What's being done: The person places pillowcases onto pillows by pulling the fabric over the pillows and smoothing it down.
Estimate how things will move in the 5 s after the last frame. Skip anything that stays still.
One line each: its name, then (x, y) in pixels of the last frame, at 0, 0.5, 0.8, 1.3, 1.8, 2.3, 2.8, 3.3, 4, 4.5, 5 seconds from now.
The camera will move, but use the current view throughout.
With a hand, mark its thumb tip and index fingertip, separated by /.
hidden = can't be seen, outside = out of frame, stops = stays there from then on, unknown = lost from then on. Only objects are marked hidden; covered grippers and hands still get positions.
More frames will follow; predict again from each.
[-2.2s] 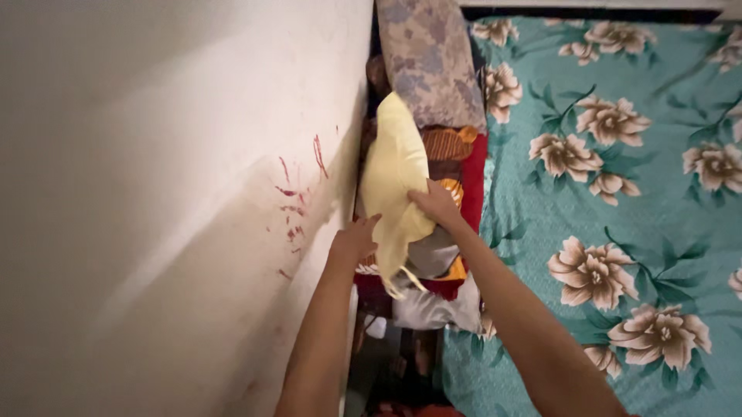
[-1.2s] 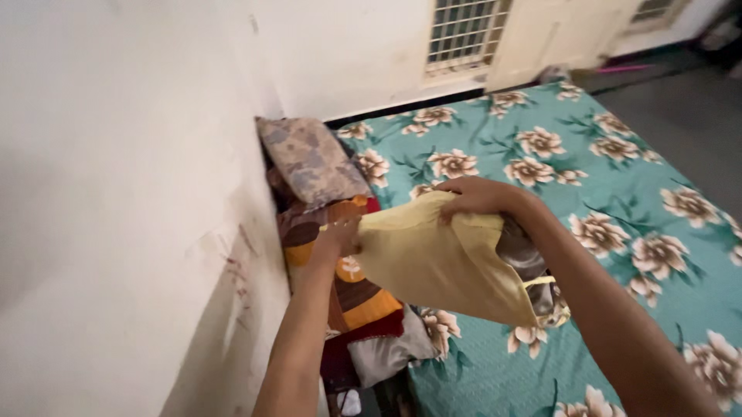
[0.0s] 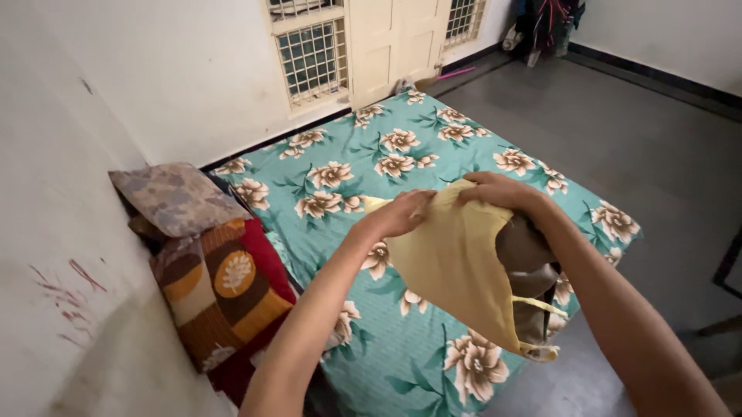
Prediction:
yellow pillowcase: (454, 261) (520, 303) (550, 325) (555, 310) (556, 315) (625, 334) (672, 324) (713, 292) (737, 259) outside outside
black and grey satin pillow: (527, 264) (606, 299) (642, 311) (639, 249) (649, 266) (677, 271) (741, 294) outside outside outside outside
left hand: (424, 218)/(434, 192) (521, 270)/(507, 231) (557, 285)/(554, 250) (539, 265)/(542, 248) (538, 263)/(537, 244) (633, 264)/(643, 237) (680, 271)/(670, 256) (712, 223)/(729, 202) (708, 196)/(714, 197) outside outside
right hand: (463, 202)/(462, 186) (528, 242)/(516, 223) (554, 264)/(548, 241) (610, 221)/(608, 208) (638, 210)/(630, 221) (685, 214)/(674, 216) outside outside outside outside outside

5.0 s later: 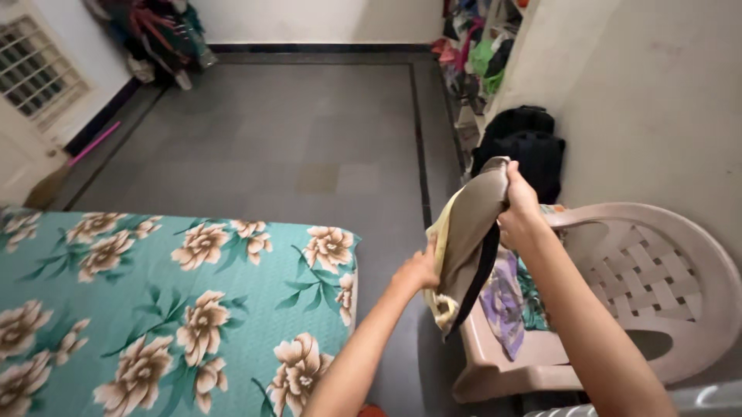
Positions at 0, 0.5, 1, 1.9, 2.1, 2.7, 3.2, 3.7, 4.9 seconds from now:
yellow pillowcase: (439, 266) (487, 270) (509, 251) (517, 283) (511, 281) (520, 279) (529, 270) (542, 241) (563, 194)
black and grey satin pillow: (473, 237) (511, 235) (534, 236) (557, 273) (551, 272) (596, 284) (619, 291) (635, 249) (624, 124)
left hand: (435, 283)/(434, 227) (452, 240)/(456, 237) (513, 203)/(523, 205) (502, 241)/(505, 243) (510, 244)/(509, 245) (527, 250)/(530, 251) (548, 245)/(557, 246) (569, 215)/(563, 210) (567, 184)/(564, 183)
right hand: (514, 163)/(492, 172) (605, 189)/(586, 185) (626, 240)/(614, 236) (657, 264)/(644, 262) (646, 272)/(634, 271) (535, 260)/(552, 245) (570, 247)/(574, 232) (596, 216)/(605, 209) (693, 95)/(690, 95)

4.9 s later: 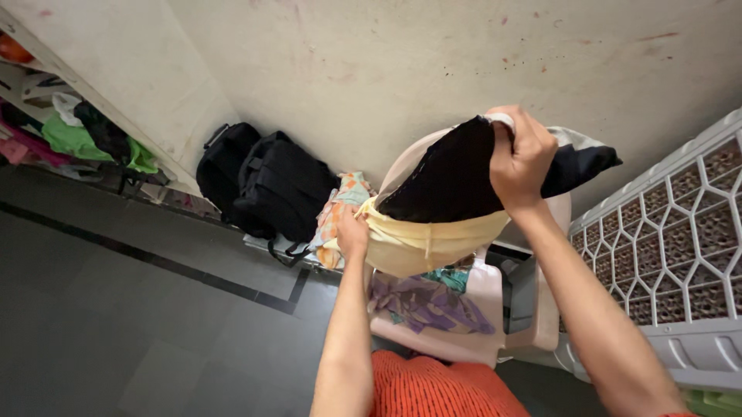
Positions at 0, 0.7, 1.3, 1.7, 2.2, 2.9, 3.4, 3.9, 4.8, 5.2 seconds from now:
yellow pillowcase: (427, 241) (439, 236) (470, 268) (486, 258) (466, 251) (492, 248) (477, 272) (450, 251) (417, 251) (408, 250)
black and grey satin pillow: (470, 176) (486, 173) (491, 194) (519, 189) (486, 166) (430, 203) (420, 230) (409, 220) (383, 189) (375, 187)
left hand: (363, 213)/(359, 214) (379, 204)/(374, 200) (444, 147)/(452, 140) (500, 154)/(491, 136) (430, 145)/(425, 126) (498, 198)/(464, 142) (481, 177)/(445, 155) (459, 167)/(426, 151) (415, 129)/(386, 113) (406, 126)/(380, 107)
right hand: (498, 117)/(492, 117) (505, 120)/(496, 116) (497, 128)/(501, 127) (548, 106)/(535, 116) (572, 132)/(569, 133) (489, 160)/(462, 166) (474, 170)/(455, 171) (459, 200)/(453, 192) (445, 220)/(441, 186) (396, 162)/(402, 147)

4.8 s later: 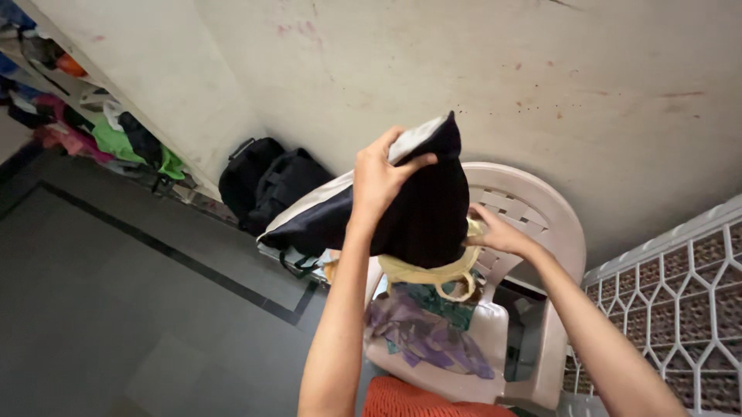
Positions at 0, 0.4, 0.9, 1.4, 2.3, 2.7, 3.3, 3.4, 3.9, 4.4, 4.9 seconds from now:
yellow pillowcase: (435, 271) (416, 268) (412, 261) (432, 259) (494, 278) (489, 251) (434, 224) (429, 216) (415, 250) (413, 187) (391, 247)
black and grey satin pillow: (400, 208) (396, 205) (420, 171) (427, 146) (568, 140) (589, 143) (525, 181) (526, 194) (470, 291) (447, 275) (450, 286)
left hand: (435, 156)/(410, 137) (429, 151)/(406, 131) (365, 188)/(366, 184) (401, 225)/(390, 201) (439, 209)/(449, 187) (454, 188)/(465, 173) (442, 179)/(455, 165) (452, 183)/(464, 174) (417, 211)/(426, 206) (389, 192)/(403, 184) (432, 202)/(426, 193)
right hand: (465, 243)/(465, 209) (419, 182)/(428, 168) (452, 151)/(455, 148) (479, 126)/(480, 115) (692, 108)/(672, 94) (658, 143)/(663, 134) (529, 173)/(570, 115) (497, 189)/(509, 135) (443, 244)/(441, 218) (434, 255)/(437, 244) (427, 265)/(431, 248)

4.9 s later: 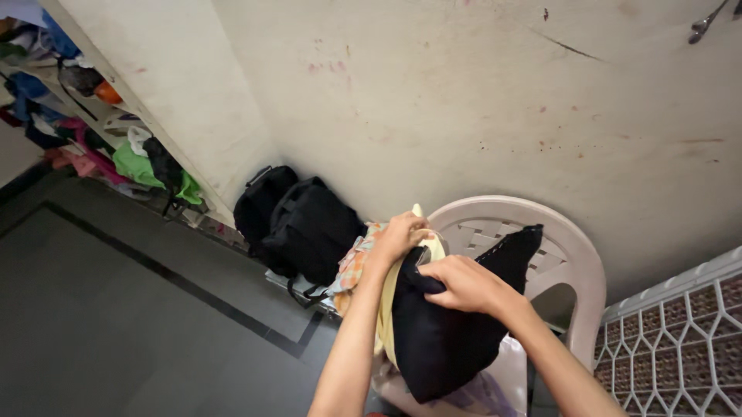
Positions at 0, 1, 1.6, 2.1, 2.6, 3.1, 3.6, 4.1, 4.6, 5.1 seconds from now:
yellow pillowcase: (394, 278) (323, 257) (369, 251) (372, 238) (370, 249) stops
black and grey satin pillow: (452, 319) (500, 285) (514, 286) (533, 293) (508, 272) (501, 275) (482, 254) (426, 336) (368, 351) (365, 388)
left hand: (432, 234)/(426, 226) (306, 226)/(303, 227) (325, 214)/(327, 216) (360, 200)/(360, 195) (419, 247)/(424, 266) (420, 214)/(431, 217) (458, 216)/(461, 210) (404, 290)/(398, 278) (355, 324)/(348, 307) (375, 359)/(362, 344)
right hand: (430, 297)/(434, 280) (523, 236)/(528, 226) (535, 243)/(542, 228) (549, 247)/(562, 234) (551, 247)/(556, 238) (572, 266)/(581, 251) (547, 259)/(536, 259) (499, 250)/(483, 251) (451, 276)/(440, 278) (445, 323)/(442, 325)

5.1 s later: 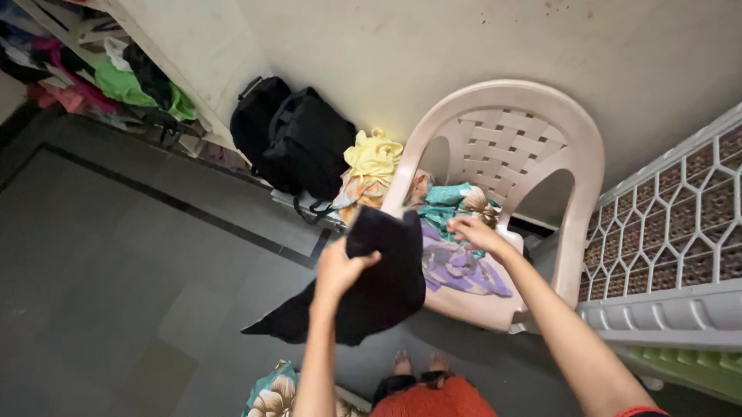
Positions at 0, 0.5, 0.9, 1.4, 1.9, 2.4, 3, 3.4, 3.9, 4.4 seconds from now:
black and grey satin pillow: (365, 284) (407, 305) (406, 292) (407, 296) (407, 306) (353, 325) (337, 279) (384, 315) (482, 313) (521, 262)
purple patterned pillowcase: (458, 266) (458, 266) (458, 266) (450, 258) (433, 245) (438, 158) (472, 182) (569, 160) (712, 69) (663, 96)
left hand: (375, 257)/(362, 244) (420, 300)/(409, 280) (417, 305)/(412, 283) (412, 306)/(406, 286) (415, 319)/(408, 298) (352, 316)/(343, 306) (312, 272)/(314, 244) (364, 268)/(384, 259) (489, 259)/(556, 228) (519, 218)/(533, 159)
right hand: (451, 224)/(449, 227) (440, 266)/(438, 253) (435, 282)/(429, 267) (423, 277)/(415, 275) (422, 229)/(421, 225) (496, 104)/(495, 97) (566, 7)/outside outside outside outside

